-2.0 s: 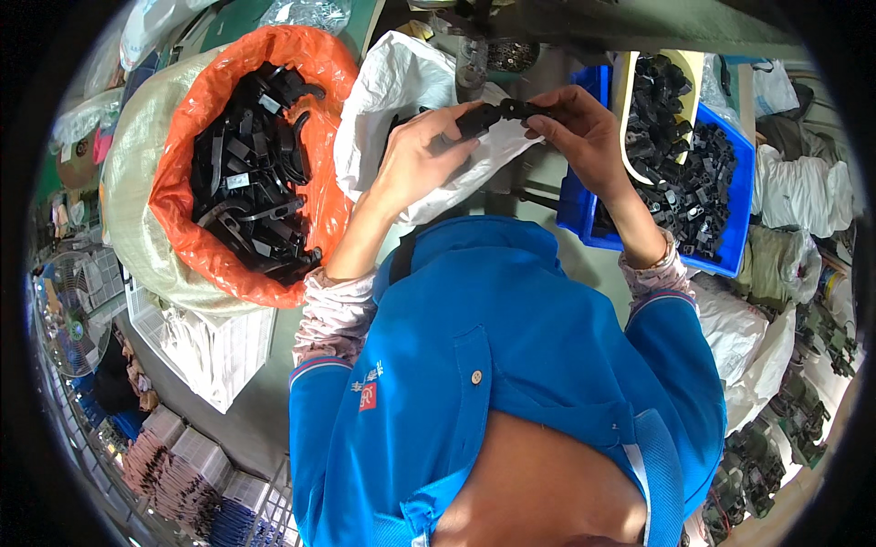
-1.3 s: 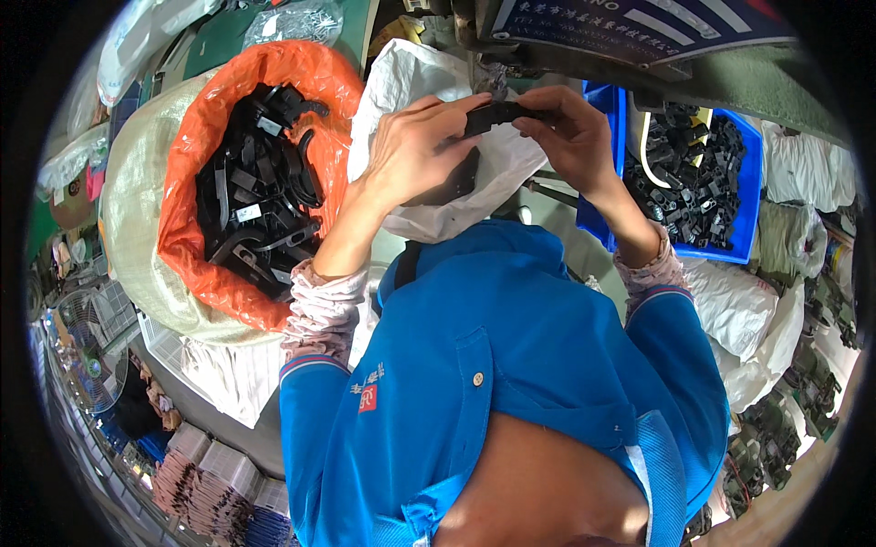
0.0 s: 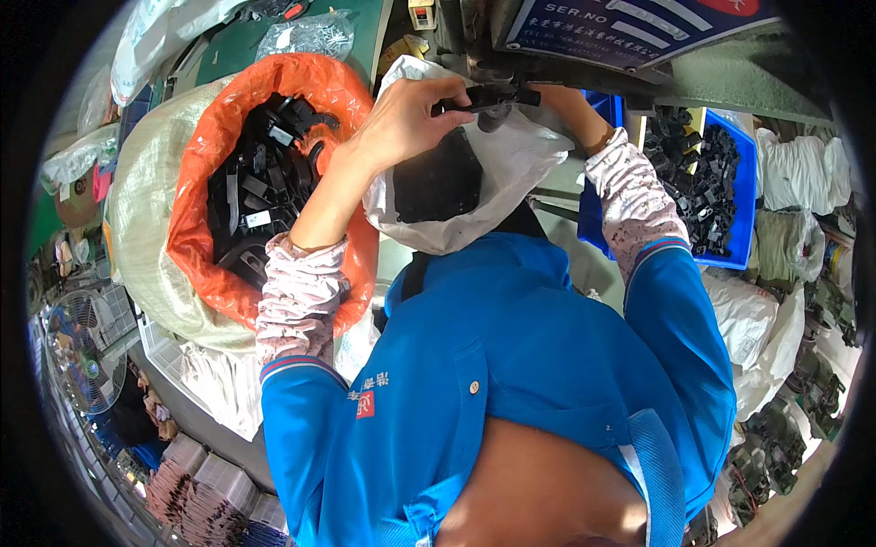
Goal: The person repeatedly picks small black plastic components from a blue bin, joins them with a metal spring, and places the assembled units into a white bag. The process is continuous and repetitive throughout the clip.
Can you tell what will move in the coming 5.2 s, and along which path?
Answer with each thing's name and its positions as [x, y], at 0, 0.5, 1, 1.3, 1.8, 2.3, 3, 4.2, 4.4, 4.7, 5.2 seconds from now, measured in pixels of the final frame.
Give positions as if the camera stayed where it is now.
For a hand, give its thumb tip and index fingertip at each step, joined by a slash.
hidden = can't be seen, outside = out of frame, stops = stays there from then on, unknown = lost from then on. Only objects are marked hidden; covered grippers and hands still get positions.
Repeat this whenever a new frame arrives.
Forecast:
black curved plastic lever: [468, 100] [478, 154] hidden hidden hidden hidden hidden hidden hidden hidden hidden
black plastic hinge bracket: [524, 96] [509, 163] hidden hidden hidden hidden hidden hidden hidden hidden hidden
black curved plastic lever: hidden hidden [315, 152] [294, 177] [488, 194] [579, 211] [602, 210] [559, 230] [551, 233] [550, 226] [530, 205]
small black insert with spring: hidden hidden hidden hidden hidden hidden [663, 214] [591, 208] [583, 212] [590, 204] [578, 199]
left hand: [465, 117]/[460, 101] [413, 136]/[402, 114] [317, 158]/[312, 143] [269, 186]/[268, 187] [440, 222]/[438, 207] [596, 227]/[589, 216] [624, 227]/[622, 208] [574, 196]/[569, 199] [573, 204]/[564, 197] [584, 217]/[576, 203] [560, 208]/[555, 198]
right hand: [536, 80]/[524, 64] [545, 73]/[545, 67] [523, 86]/[516, 84] [509, 87]/[502, 82] [522, 197]/[511, 174] [634, 222]/[639, 214] [662, 215]/[663, 208] [607, 226]/[611, 224] [596, 233]/[605, 217] [588, 228]/[594, 187] [592, 203]/[588, 176]

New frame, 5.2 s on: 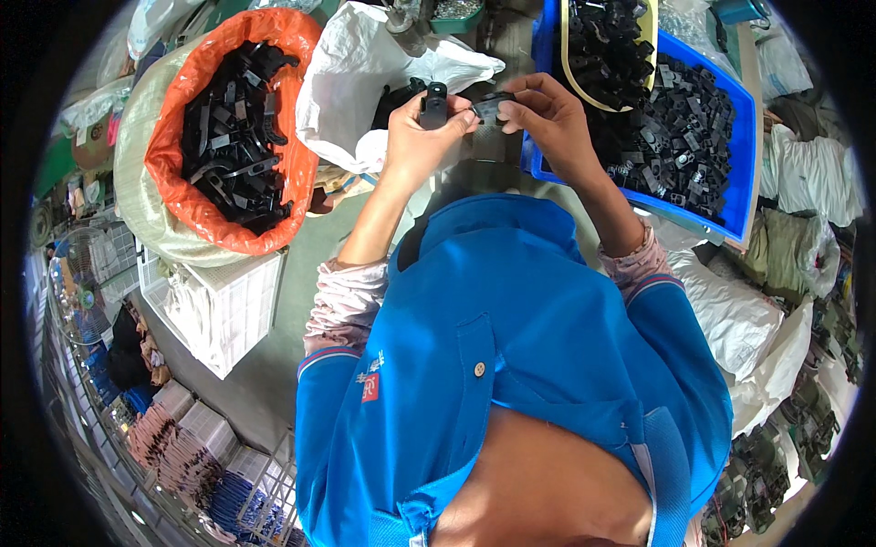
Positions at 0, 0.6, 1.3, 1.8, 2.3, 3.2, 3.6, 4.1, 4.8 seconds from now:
black curved plastic lever: [433, 112] [427, 117] [447, 137] [449, 108] [453, 135] [483, 152] [492, 136] [483, 105] [471, 73]
small black insert with spring: [490, 107] [487, 109] [503, 97] [500, 108] [512, 100] [511, 118] [510, 123] hidden hidden
left hand: [468, 116]/[464, 106] [463, 117]/[461, 111] [455, 122]/[454, 107] [475, 108]/[455, 93] [461, 116]/[470, 98] [496, 141]/[504, 128] [509, 138]/[506, 127] [486, 119]/[466, 126] [477, 69]/[464, 80]
right hand: [504, 109]/[505, 85] [503, 116]/[496, 99] [530, 96]/[522, 91] [519, 112]/[517, 100] [540, 99]/[531, 92] [527, 113]/[523, 104] [521, 127]/[517, 129] [578, 48]/[577, 32] [585, 50]/[594, 24]

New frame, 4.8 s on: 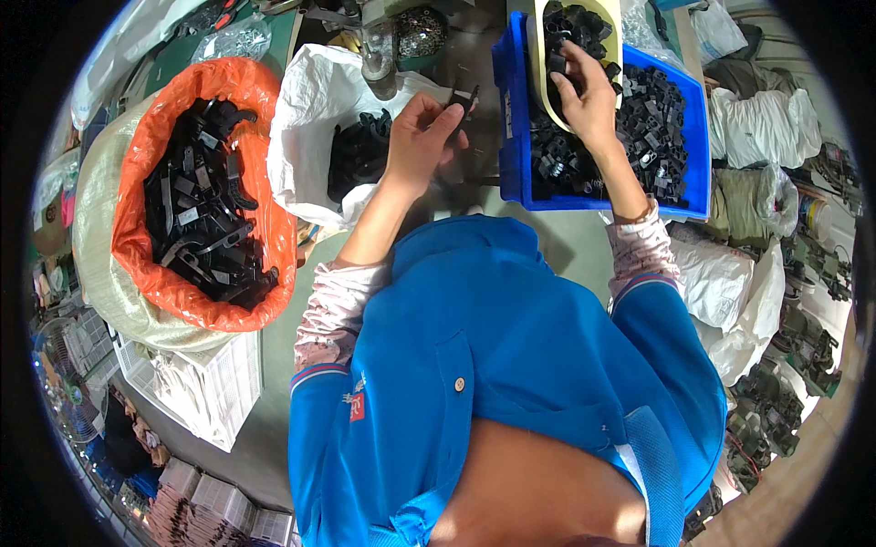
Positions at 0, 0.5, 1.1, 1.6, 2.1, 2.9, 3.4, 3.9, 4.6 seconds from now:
black curved plastic lever: [453, 116] [398, 121] [366, 114] [357, 83] [359, 64] [352, 64] [367, 66] hidden hidden
black plastic hinge bracket: [561, 66] [459, 94] [422, 91] [400, 65] [412, 53] [403, 53] [408, 36] hidden hidden
black curved plastic lever: hidden hidden hidden hidden hidden hidden hidden [249, 164] [343, 173]
left hand: [460, 112]/[447, 123] [408, 137]/[391, 136] [365, 133]/[357, 124] [345, 104]/[333, 98] [356, 77]/[352, 60] [343, 83]/[345, 69] [366, 95]/[357, 75] [259, 166]/[231, 147] [337, 143]/[335, 129]
right hand: [553, 76]/[560, 49] [468, 105]/[456, 80] [423, 102]/[417, 78] [399, 82]/[395, 57] [407, 60]/[405, 44] [433, 44]/[428, 30] [455, 41]/[455, 29] [433, 28]/[431, 30] [374, 78]/[377, 75]

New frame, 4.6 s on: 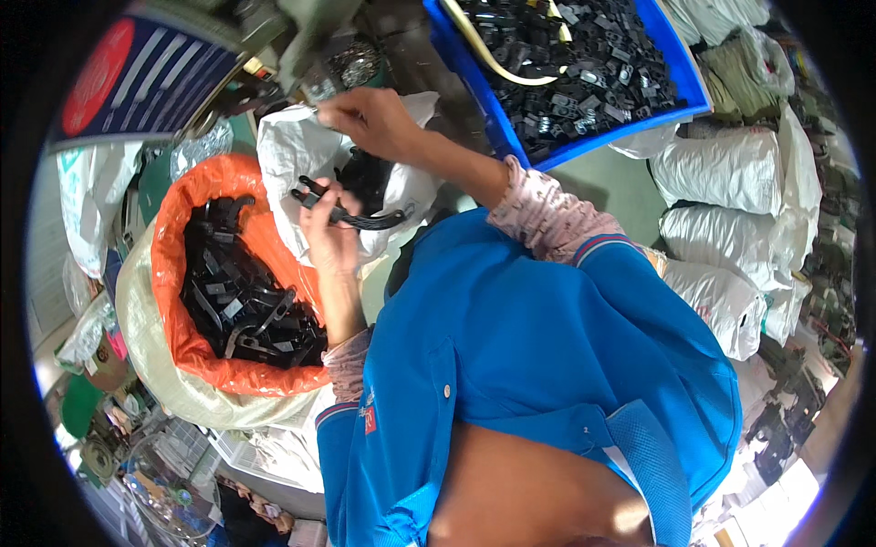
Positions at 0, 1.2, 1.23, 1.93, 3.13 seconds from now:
black curved plastic lever: [348, 216] [506, 145] [505, 145] [492, 145] [427, 161]
small black insert with spring: hidden hidden hidden [526, 118] [460, 125]
left hand: [329, 193]/[323, 182] [513, 113]/[505, 110] [512, 114]/[504, 110] [510, 120]/[497, 104] [449, 143]/[440, 141]
right hand: [333, 123]/[334, 118] [577, 128]/[573, 123] [576, 128]/[571, 123] [560, 121]/[544, 120] [484, 116]/[465, 112]

